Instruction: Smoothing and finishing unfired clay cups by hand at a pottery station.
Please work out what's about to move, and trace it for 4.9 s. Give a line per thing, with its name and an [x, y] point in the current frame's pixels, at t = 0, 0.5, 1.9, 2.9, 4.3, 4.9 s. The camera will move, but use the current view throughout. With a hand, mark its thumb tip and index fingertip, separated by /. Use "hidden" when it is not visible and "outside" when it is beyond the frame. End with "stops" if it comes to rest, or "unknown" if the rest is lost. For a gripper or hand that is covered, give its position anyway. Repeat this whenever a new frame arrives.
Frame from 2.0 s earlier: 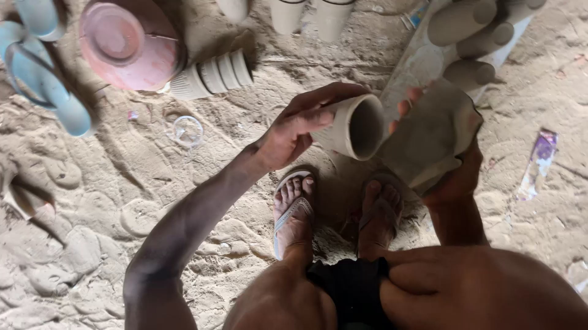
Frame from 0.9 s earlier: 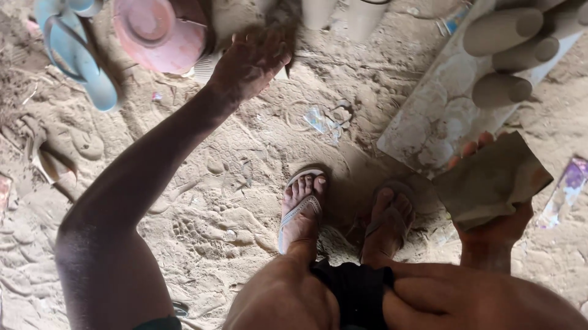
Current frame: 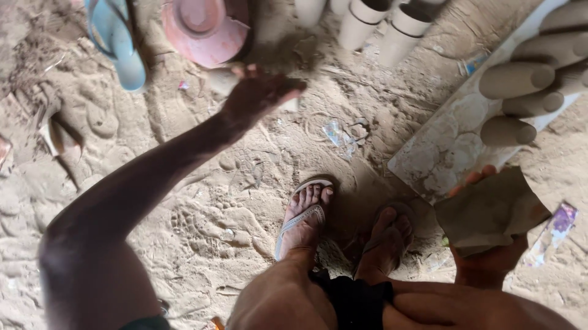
olive-grey smoothing sheet: [491, 211] [482, 215] [490, 174] [462, 189] [445, 181] [461, 206]
ribbed unfired clay cup: hidden hidden [496, 177] [433, 176] [418, 168] [384, 128]
left hand: [277, 85]/[296, 86] [296, 104]/[320, 80] [441, 206]/[470, 166] [418, 203]/[423, 161] [367, 182]/[391, 159] [371, 150]/[385, 103]
right hand: [527, 209]/[502, 183] [524, 213]/[498, 181] [517, 179]/[469, 139] [483, 200]/[480, 153] [466, 161]/[425, 138] [507, 199]/[477, 164]

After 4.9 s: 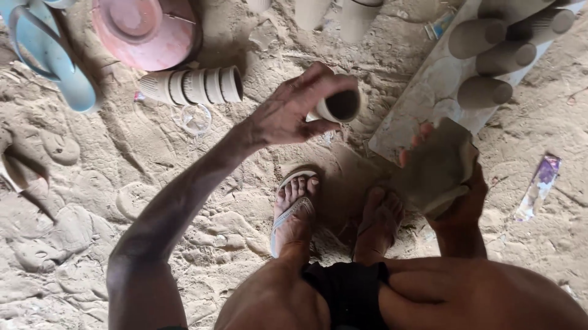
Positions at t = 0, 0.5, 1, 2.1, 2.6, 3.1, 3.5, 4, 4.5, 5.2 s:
olive-grey smoothing sheet: [437, 167] [455, 183] [470, 203] [471, 158] [477, 148] [471, 163] [465, 180] [471, 159] [449, 156] [452, 163]
ribbed unfired clay cup: [336, 103] [242, 75] [259, 77] stops
ribbed unfired clay cup: [476, 37] [476, 37] hidden [467, 154] [485, 153] [478, 157] [459, 162] [456, 154] [446, 160] [444, 153]
left hand: [338, 126]/[342, 73] [257, 93]/[255, 82] unknown
right hand: [481, 152]/[447, 121] [498, 171]/[469, 148] [510, 192]/[484, 163] [519, 169]/[498, 122] [510, 155]/[479, 112] [505, 169]/[481, 122] [484, 196]/[490, 139] [496, 170]/[485, 123] [482, 146]/[452, 104] [479, 169]/[465, 119]

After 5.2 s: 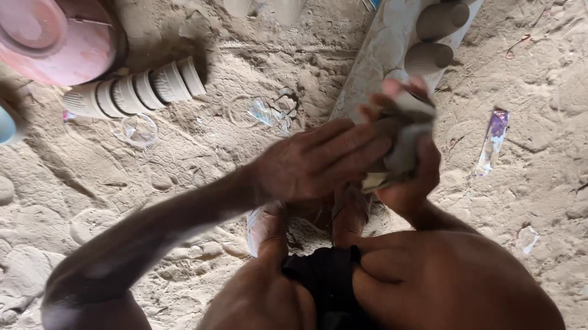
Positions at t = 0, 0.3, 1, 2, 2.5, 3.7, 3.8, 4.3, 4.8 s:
olive-grey smoothing sheet: [404, 136] [397, 120] [414, 145] [436, 167] [429, 110] [412, 125] [424, 117] [403, 126] [392, 162]
ribbed unfired clay cup: [379, 136] [370, 130] [271, 63] [207, 64] stops
ribbed unfired clay cup: [428, 58] [428, 58] [428, 58] [433, 70] [426, 107] [404, 124] [411, 122] [393, 129] [376, 151]
left hand: [364, 174]/[388, 143] [313, 131]/[339, 112] [278, 76]/[283, 63] [422, 84]/[437, 59] [401, 147]/[406, 98] [375, 160]/[401, 148] [383, 161]/[407, 137] [364, 154]/[406, 146] [378, 142]/[390, 126]
right hand: [429, 138]/[410, 89] [412, 100]/[365, 85] [451, 125]/[422, 94] [472, 146]/[444, 122] [459, 112]/[431, 74] [440, 116]/[411, 81] [450, 114]/[427, 77] [429, 116]/[395, 82] [402, 188]/[425, 146]

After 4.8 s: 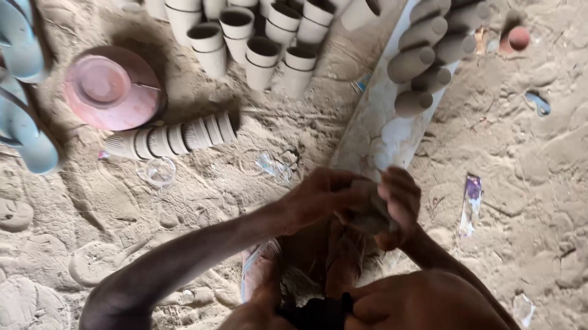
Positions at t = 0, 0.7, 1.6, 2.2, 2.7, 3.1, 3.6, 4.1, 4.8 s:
olive-grey smoothing sheet: [379, 213] [372, 181] [381, 195] [395, 215] [416, 205] [402, 175] [412, 191] [408, 205] [399, 212]
ribbed unfired clay cup: [362, 200] [325, 171] [189, 98] [203, 104] stops
ribbed unfired clay cup: [413, 103] [413, 103] [413, 103] [413, 103] [412, 146] [401, 177] [399, 187] [391, 190] [385, 194]
left hand: [367, 196]/[377, 184] [310, 187]/[325, 167] [200, 109]/[197, 103] [374, 120]/[395, 108] [403, 155]/[408, 126] [389, 203]/[398, 165] [376, 205]/[401, 190] [381, 212]/[381, 175] [382, 202]/[382, 176]
right hand: [388, 236]/[403, 201] [397, 159]/[364, 138] [405, 174]/[382, 152] [424, 197]/[399, 179] [447, 193]/[419, 173] [430, 171]/[407, 142] [435, 193]/[414, 157] [429, 206]/[417, 167] [414, 230]/[420, 189]

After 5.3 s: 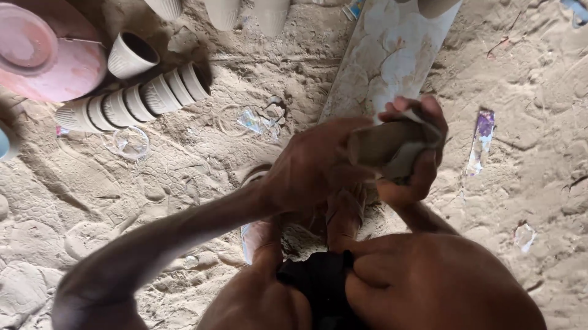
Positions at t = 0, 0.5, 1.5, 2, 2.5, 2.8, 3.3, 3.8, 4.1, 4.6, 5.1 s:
olive-grey smoothing sheet: [412, 145] [387, 135] [392, 152] [398, 166] [412, 156] [414, 118] [425, 122] [418, 143] [422, 150] [409, 132] [396, 145]
ribbed unfired clay cup: [379, 145] [373, 153] [131, 28] [141, 46] stops
ribbed unfired clay cup: [438, 6] [438, 6] [438, 6] [438, 6] [422, 66] [408, 119] [399, 133] [395, 147] [394, 148] [375, 142] [372, 152]
left hand: [367, 176]/[383, 131] [347, 161]/[370, 147] [166, 52]/[147, 34] [387, 26]/outside unknown
right hand: [432, 151]/[419, 105] [406, 119]/[374, 91] [425, 136]/[396, 107] [429, 145]/[403, 122] [446, 137]/[418, 115] [441, 102]/[405, 78] [455, 124]/[436, 75] [450, 146]/[420, 99] [449, 159]/[438, 104] [445, 129]/[420, 79] [430, 142]/[399, 98]

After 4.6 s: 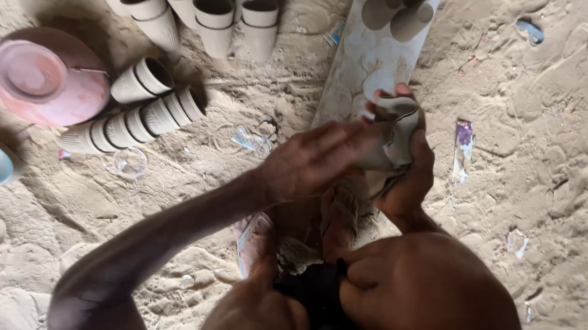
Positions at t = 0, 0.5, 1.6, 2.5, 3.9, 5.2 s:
olive-grey smoothing sheet: [397, 138] [387, 150] [363, 142] [380, 165] [385, 166] [386, 188]
stack of nested clay cups: [105, 134] [105, 134] [105, 134] [105, 134] [44, 136] [48, 138]
ribbed unfired clay cup: [157, 118] [157, 118] [157, 118] [157, 118] [85, 130] [90, 127]
ribbed unfired clay cup: [175, 110] [175, 110] [175, 110] [175, 110] [100, 127] [104, 121]
ribbed unfired clay cup: [191, 104] [191, 104] [191, 104] [191, 104] [117, 123] [117, 116]
ribbed unfired clay cup: [130, 86] [130, 86] [130, 86] hidden [131, 120] [131, 112]
ribbed unfired clay cup: [152, 76] [152, 76] [152, 76] hidden [146, 116] [144, 107]
ribbed unfired clay cup: [367, 147] [365, 155] [292, 132] [150, 62] [168, 111] [158, 102]
left hand: [357, 157]/[388, 150] [355, 181]/[377, 156] [294, 172]/[276, 96] [162, 90]/[153, 72] [177, 113]/[200, 100] [340, 26]/[356, 14]
right hand: [428, 133]/[404, 92] [416, 145]/[387, 109] [390, 118]/[357, 94] [406, 150]/[382, 127] [410, 152]/[382, 139] [413, 175]/[394, 153]

